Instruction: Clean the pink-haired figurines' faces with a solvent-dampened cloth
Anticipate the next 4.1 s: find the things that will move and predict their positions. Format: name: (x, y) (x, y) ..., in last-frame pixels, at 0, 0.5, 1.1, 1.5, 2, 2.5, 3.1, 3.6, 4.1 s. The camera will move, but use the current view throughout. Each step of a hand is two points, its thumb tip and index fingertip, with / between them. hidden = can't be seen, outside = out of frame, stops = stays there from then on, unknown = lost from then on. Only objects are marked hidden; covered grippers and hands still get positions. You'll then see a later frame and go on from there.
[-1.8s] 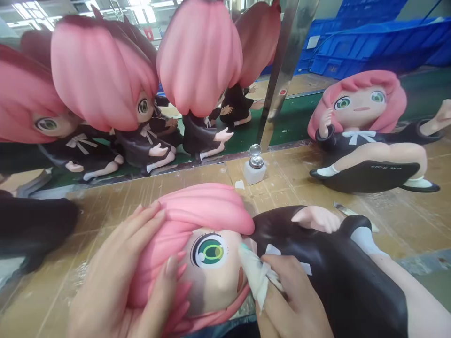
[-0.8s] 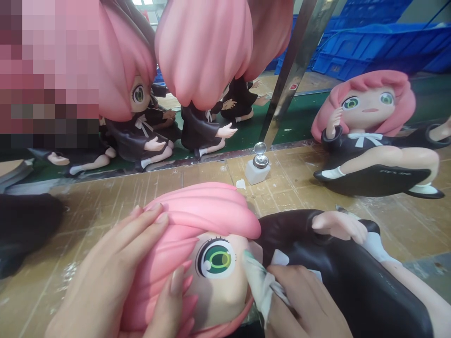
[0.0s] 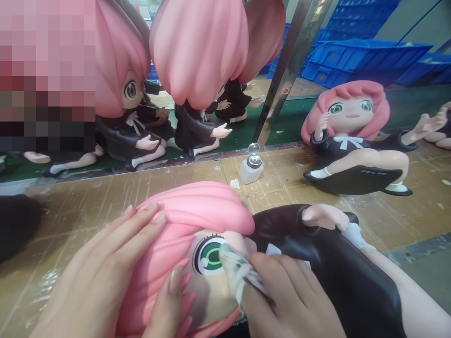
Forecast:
stained white cloth: (248, 279) (246, 280) (239, 259) (239, 267) (241, 285) (226, 265) (303, 294) hidden hidden
pink-haired figurine in black dress: (262, 260) (265, 260) (262, 259) (261, 261) (262, 264) (261, 268) (263, 281) outside outside
left hand: (169, 264)/(163, 217) (171, 262)/(161, 218) (169, 267)/(166, 222) (170, 268)/(166, 222) (167, 270)/(162, 223) (168, 266)/(165, 225) (156, 286)/(156, 238) unknown

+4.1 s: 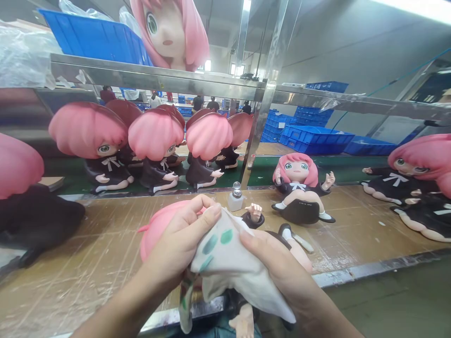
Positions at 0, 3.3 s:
left hand: (225, 204)/(217, 219) (182, 232)/(182, 206)
right hand: (238, 233)/(211, 235) (225, 262)/(222, 257)

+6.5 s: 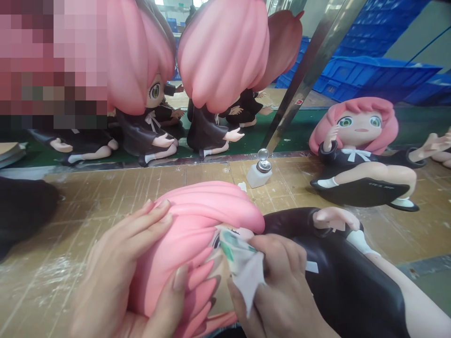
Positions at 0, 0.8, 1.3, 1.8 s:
stained white cloth: (242, 266) (412, 334) hidden hidden
pink-haired figurine in black dress: (269, 261) (270, 263) (285, 287) (285, 287)
left hand: (176, 256)/(182, 222) (161, 299)/(164, 253) unknown
right hand: (245, 284)/(239, 269) outside/(329, 304) unknown

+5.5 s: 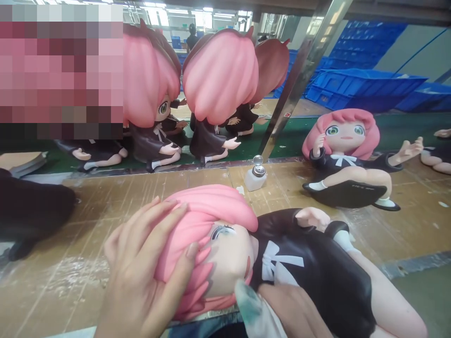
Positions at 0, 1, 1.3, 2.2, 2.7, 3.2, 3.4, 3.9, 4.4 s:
stained white cloth: hidden (247, 251) (240, 250) (240, 248) (232, 245) (242, 248) (237, 246) (253, 256) outside
pink-haired figurine in black dress: (261, 258) (258, 242) (258, 241) (258, 241) (257, 241) (257, 240) (256, 241) (258, 243) (270, 271)
left hand: (182, 248)/(190, 212) (184, 240)/(189, 206) (185, 241)/(188, 205) (183, 241)/(187, 205) (182, 243)/(186, 205) (183, 243)/(186, 205) (183, 244)/(189, 205) (184, 244)/(190, 206) (216, 280)/(240, 245)

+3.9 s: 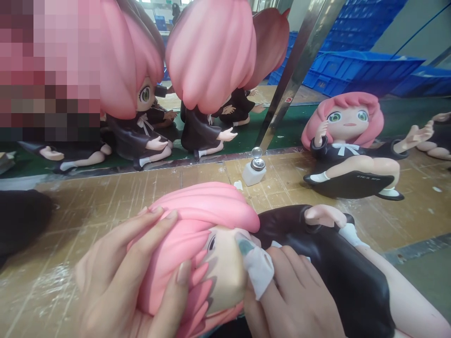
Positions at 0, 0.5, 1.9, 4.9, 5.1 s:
stained white cloth: (256, 265) hidden hidden (288, 323) (255, 285)
pink-haired figurine in black dress: (265, 258) (292, 323) hidden (269, 270) (269, 268)
left hand: (173, 263)/(177, 218) outside/(246, 286) unknown

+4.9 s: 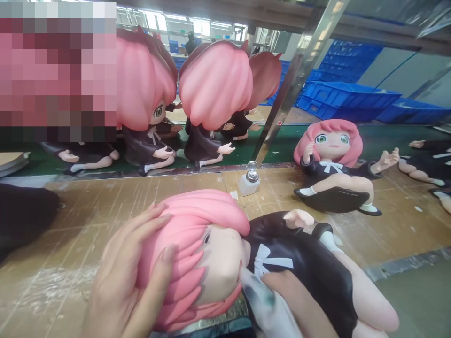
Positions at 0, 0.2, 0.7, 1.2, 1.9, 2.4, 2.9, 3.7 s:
stained white cloth: (266, 305) (242, 276) (243, 267) (245, 266) (237, 261) (224, 262) (230, 272) (231, 269)
pink-haired figurine in black dress: (254, 263) (255, 262) (254, 254) (253, 253) (249, 250) stops
right hand: (267, 302)/(251, 286) (241, 282)/(231, 267) (244, 272)/(237, 261) (245, 271)/(237, 262) (233, 263)/(223, 245) (230, 269)/(219, 262) (236, 271)/(220, 267) (238, 266)/(224, 267)

